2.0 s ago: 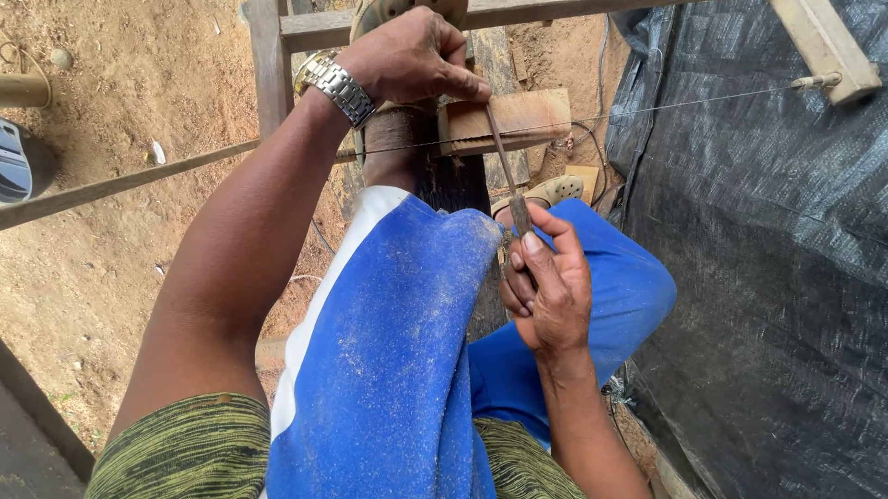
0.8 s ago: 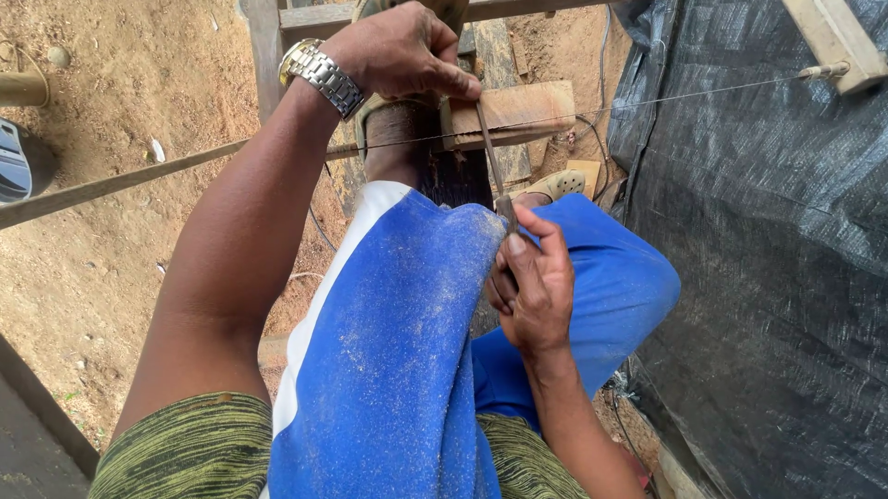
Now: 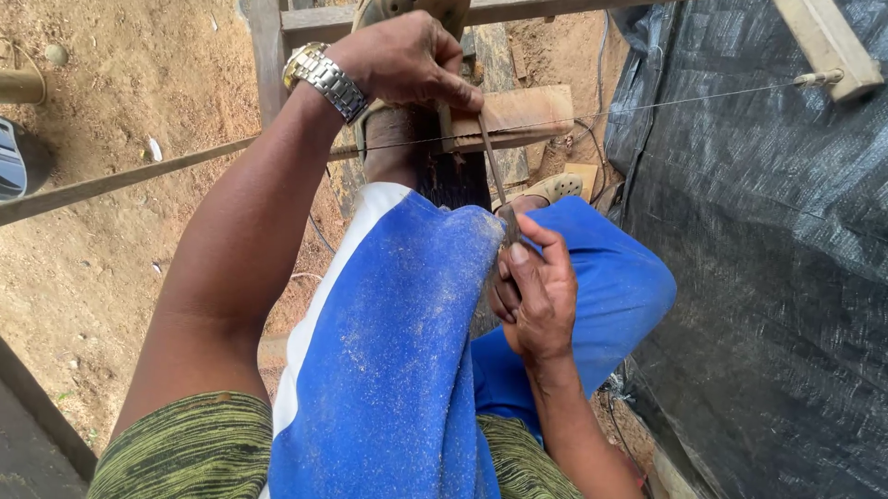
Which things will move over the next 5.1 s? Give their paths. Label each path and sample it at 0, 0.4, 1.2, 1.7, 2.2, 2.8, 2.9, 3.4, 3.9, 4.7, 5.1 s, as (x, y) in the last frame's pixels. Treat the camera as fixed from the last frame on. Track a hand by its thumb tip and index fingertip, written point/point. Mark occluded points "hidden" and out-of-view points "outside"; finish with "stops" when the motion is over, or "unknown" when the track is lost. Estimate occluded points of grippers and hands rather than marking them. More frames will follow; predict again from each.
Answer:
metal file with dark handle: (502, 202) (503, 168) (506, 171) (500, 173) (506, 208) (507, 189) (505, 206) (496, 155) (507, 204) (507, 207) (508, 161)
left hand: (473, 103)/(433, 92) (475, 60)/(417, 69) (480, 62)/(424, 67) (472, 73)/(422, 70) (475, 110)/(434, 96) (478, 84)/(423, 78) (474, 104)/(432, 93) (463, 52)/(407, 56) (476, 105)/(434, 97) (475, 107)/(434, 101) (473, 48)/(424, 54)
right hand: (518, 252)/(517, 222) (518, 219)/(517, 189) (522, 221)/(522, 189) (516, 223)/(517, 194) (525, 256)/(522, 226) (525, 240)/(523, 210) (524, 255)/(523, 224) (517, 204)/(513, 174) (527, 254)/(525, 225) (528, 255)/(525, 226) (531, 214)/(526, 180)

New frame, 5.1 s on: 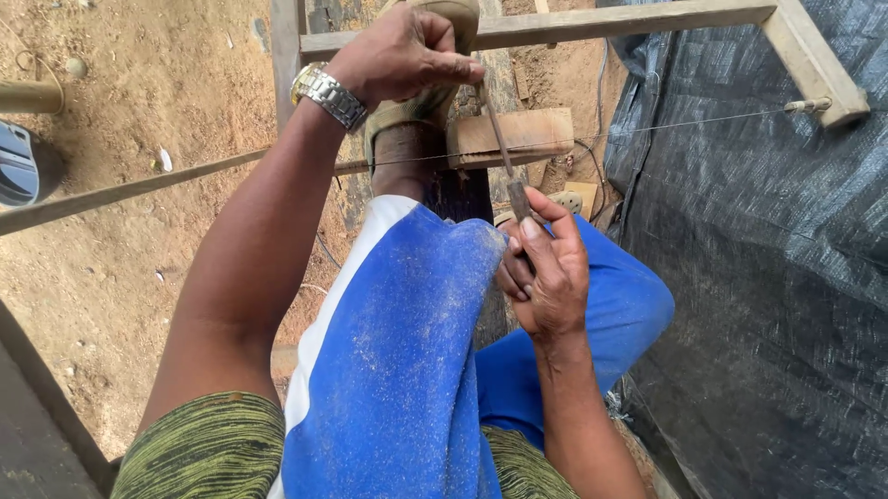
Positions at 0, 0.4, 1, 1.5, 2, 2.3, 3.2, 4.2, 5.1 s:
metal file with dark handle: (511, 176) (536, 198) (565, 216) (596, 234) (608, 245) (612, 237) (634, 257) (594, 258) (543, 208)
wooden frame saw: (545, 26) (545, 26) (545, 26) (573, 38) (579, 25) (575, 30) (608, 45) (342, 40) (342, 40)
left hand: (478, 71)/(433, 76) (479, 100)/(474, 95) (397, 170)/(377, 165) (417, 184)/(389, 181) (456, 174)/(413, 179) (438, 185)/(398, 191) (439, 188)/(432, 172) (451, 98)/(447, 102) (487, 73)/(493, 62)
right hand: (532, 226)/(527, 195) (560, 247)/(550, 216) (574, 265)/(570, 241) (601, 282)/(597, 256) (610, 290)/(608, 263) (615, 283)/(612, 255) (633, 304)/(633, 273) (606, 292)/(592, 281) (552, 254)/(554, 223)

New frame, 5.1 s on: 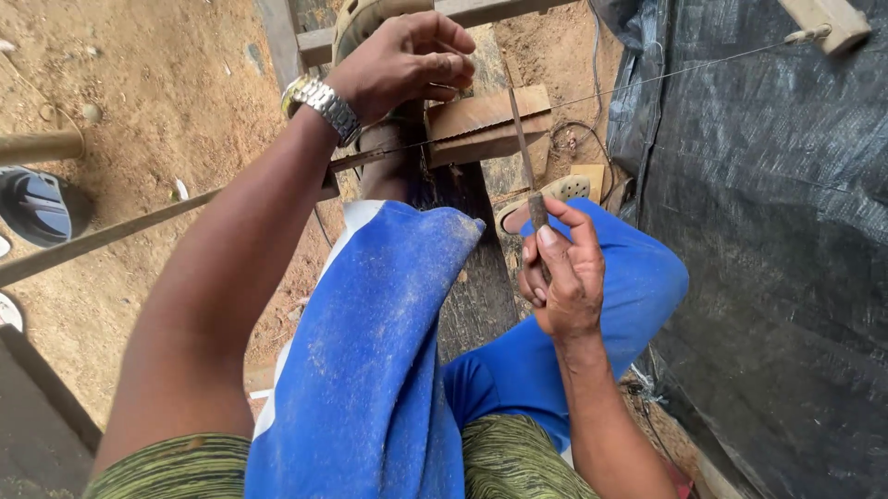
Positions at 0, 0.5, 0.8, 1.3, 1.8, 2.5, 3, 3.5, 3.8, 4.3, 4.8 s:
metal file with dark handle: (533, 189) (531, 182) (528, 174) (530, 175) (522, 185) (514, 148) (515, 179) (514, 166) (516, 180) (514, 168) (503, 139)
left hand: (461, 59)/(466, 48) (471, 49)/(477, 59) (484, 57)/(483, 67) (494, 78)/(492, 80) (491, 90)/(489, 90) (486, 51)/(473, 55) (487, 85)/(474, 88) (481, 72)/(475, 73) (485, 88)/(486, 83) (482, 77)/(484, 72) (475, 52)/(469, 60)
right hand: (546, 234)/(546, 203) (548, 225)/(545, 195) (549, 222)/(546, 188) (552, 219)/(547, 187) (543, 226)/(538, 196) (536, 191)/(532, 160) (537, 220)/(534, 188) (537, 211)/(534, 176) (535, 221)/(533, 191) (537, 212)/(534, 180) (525, 180)/(522, 149)

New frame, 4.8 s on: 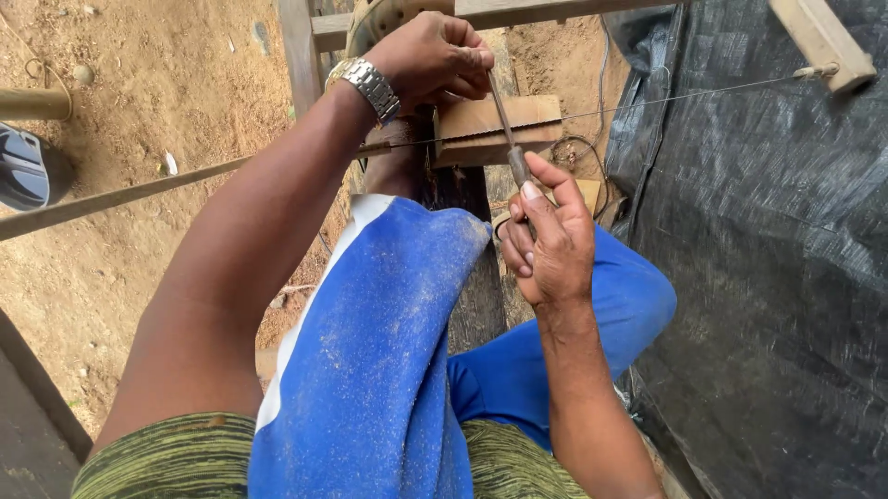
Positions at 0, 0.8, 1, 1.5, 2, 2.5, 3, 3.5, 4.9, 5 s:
metal file with dark handle: (512, 147) (519, 156) (519, 180) (516, 152) (514, 170) (519, 190) (517, 162) (508, 163) (512, 173) (507, 149)
left hand: (492, 58)/(485, 65) (498, 56)/(490, 64) (501, 86)/(491, 87) (497, 53)/(488, 62) (497, 77)/(490, 81) (498, 97)/(491, 94) (495, 60)/(488, 65) (490, 74)/(484, 82) (494, 80)/(481, 79) (491, 53)/(481, 61)
right hand: (531, 190)/(531, 159) (538, 198)/(533, 167) (540, 225)/(535, 195) (534, 195)/(530, 163) (531, 212)/(528, 183) (537, 235)/(533, 205) (536, 206)/(532, 173) (526, 208)/(524, 178) (527, 216)/(525, 185) (520, 195)/(520, 163)

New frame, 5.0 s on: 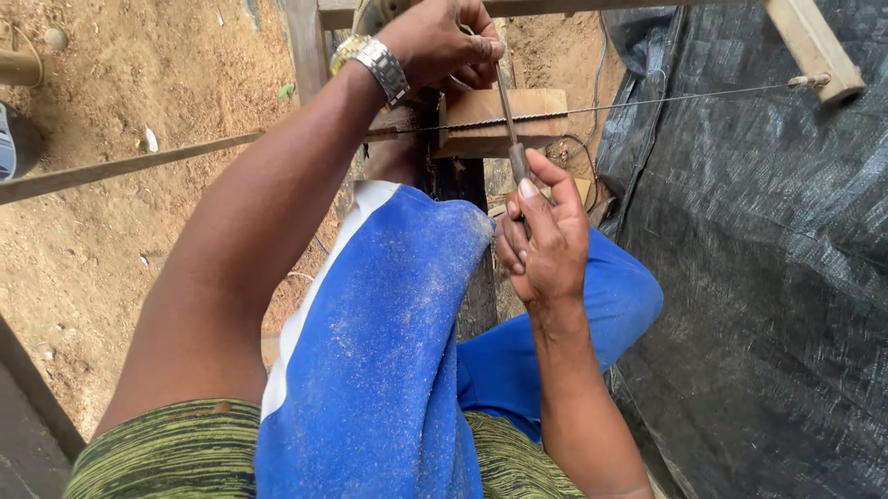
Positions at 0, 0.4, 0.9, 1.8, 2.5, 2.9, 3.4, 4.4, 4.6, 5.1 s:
metal file with dark handle: (515, 143) (521, 176) (517, 137) (523, 161) (524, 158) (517, 170) (525, 178) (521, 161) (520, 144) (517, 173)
left hand: (503, 45)/(492, 52) (506, 75)/(495, 75) (505, 37)/(492, 48) (507, 58)/(498, 60) (508, 52)/(494, 55) (499, 74)/(493, 71) (505, 77)/(499, 70) (503, 62)/(495, 65) (503, 44)/(492, 51) (500, 79)/(453, 83)
right hand: (528, 190)/(528, 158) (539, 221)/(537, 189) (534, 185)/(533, 151) (541, 208)/(538, 176) (541, 205)/(539, 173) (535, 216)/(532, 184) (544, 224)/(543, 191) (541, 205)/(537, 176) (540, 190)/(536, 158) (536, 220)/(533, 188)

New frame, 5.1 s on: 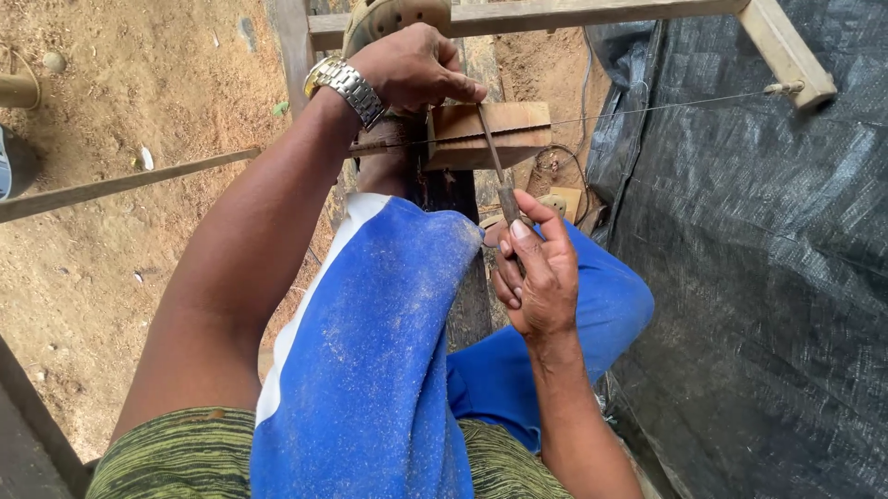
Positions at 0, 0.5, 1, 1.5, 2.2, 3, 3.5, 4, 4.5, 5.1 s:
metal file with dark handle: (502, 183) (494, 153) (505, 192) (505, 170) (506, 152) (508, 165) (504, 177) (509, 188) (501, 152) (501, 156)
left hand: (483, 94)/(439, 99) (476, 64)/(442, 76) (482, 102)/(442, 103) (484, 81)/(440, 93) (484, 62)/(440, 80) (485, 73)/(445, 90) (484, 92)/(452, 95) (484, 99)/(446, 101) (480, 64)/(437, 78) (480, 66)/(438, 77)
right hand: (521, 228)/(517, 196) (509, 194)/(510, 162) (524, 235)/(522, 205) (523, 213)/(520, 183) (526, 195)/(520, 163) (529, 208)/(523, 177) (523, 222)/(520, 191) (529, 234)/(525, 203) (522, 195)/(517, 164) (517, 198)/(516, 166)

